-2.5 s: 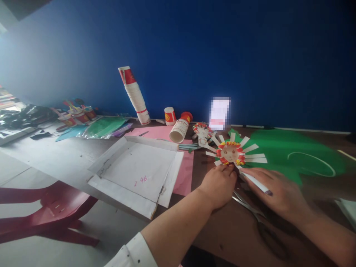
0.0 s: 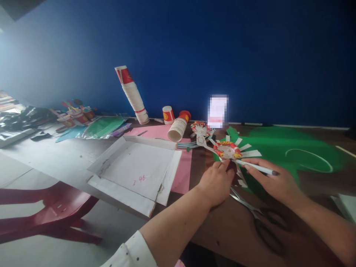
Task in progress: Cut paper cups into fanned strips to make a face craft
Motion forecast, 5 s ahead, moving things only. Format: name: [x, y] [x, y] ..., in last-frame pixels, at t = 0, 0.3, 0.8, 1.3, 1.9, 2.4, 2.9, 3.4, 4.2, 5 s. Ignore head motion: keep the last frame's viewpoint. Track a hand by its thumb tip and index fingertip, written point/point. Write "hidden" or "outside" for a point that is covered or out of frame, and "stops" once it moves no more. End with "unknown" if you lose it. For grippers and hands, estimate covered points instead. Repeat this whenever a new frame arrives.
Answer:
white marker pen: [258, 168] [258, 167] [258, 168] [260, 169] [258, 169] [258, 168] [257, 169] [256, 166] [253, 161] [252, 159]
right hand: [247, 165]/[243, 162] [246, 165]/[243, 162] [246, 165]/[242, 162] [247, 166]/[243, 163] [246, 166]/[242, 163] [246, 166]/[242, 163] [245, 166]/[241, 163] [244, 164]/[241, 162] [240, 159]/[237, 160] [239, 158]/[237, 160]

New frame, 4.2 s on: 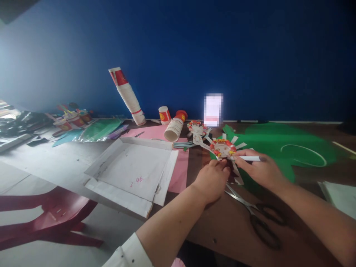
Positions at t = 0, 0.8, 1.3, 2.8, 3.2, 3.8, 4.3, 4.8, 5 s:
right hand: [236, 156]/[233, 157] [235, 155]/[234, 158] [235, 156]/[234, 159] [238, 157]/[239, 160] [239, 156]/[239, 159] [236, 155]/[234, 157] [238, 155]/[236, 157] [240, 157]/[238, 161] [240, 160]/[239, 163]

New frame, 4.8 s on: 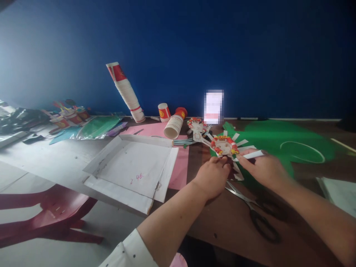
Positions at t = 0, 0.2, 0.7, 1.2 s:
white marker pen: [251, 155] [252, 157] [253, 160] [253, 163]
right hand: [240, 154]/[238, 158] [240, 157]/[239, 160] [241, 161]/[241, 164] [240, 162]/[241, 167]

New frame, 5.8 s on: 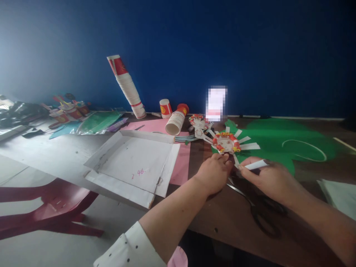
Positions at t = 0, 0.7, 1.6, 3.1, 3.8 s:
white marker pen: [254, 166] [257, 168] [257, 169] [259, 171] [261, 171]
left hand: [229, 169]/[229, 166] [235, 172]/[229, 167] stops
right hand: [242, 165]/[241, 170] [243, 168]/[245, 175] [244, 170]/[246, 175] [245, 172]/[248, 178] [245, 173]/[248, 178]

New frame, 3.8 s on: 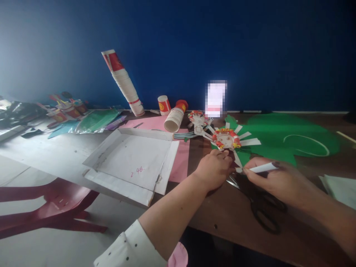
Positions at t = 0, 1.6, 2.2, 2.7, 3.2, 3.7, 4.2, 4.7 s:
white marker pen: [261, 168] [267, 174] [266, 173] [266, 173] [261, 173] stops

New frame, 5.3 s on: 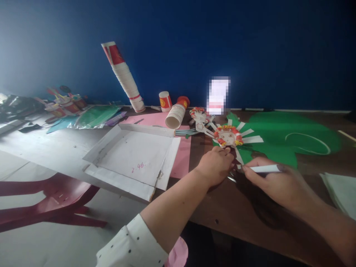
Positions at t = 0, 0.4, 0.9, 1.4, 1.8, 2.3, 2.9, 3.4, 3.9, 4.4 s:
white marker pen: [263, 169] [263, 168] [269, 169] [260, 167] [255, 165] [251, 166] [255, 167] stops
left hand: [233, 164]/[232, 160] [234, 164]/[231, 160] [226, 162]/[230, 160] stops
right hand: [245, 166]/[253, 174] [245, 166]/[251, 174] [248, 165]/[250, 171] [242, 164]/[242, 168] [238, 161]/[239, 167] [237, 161]/[237, 167] [240, 162]/[240, 169] [237, 161]/[238, 167] stops

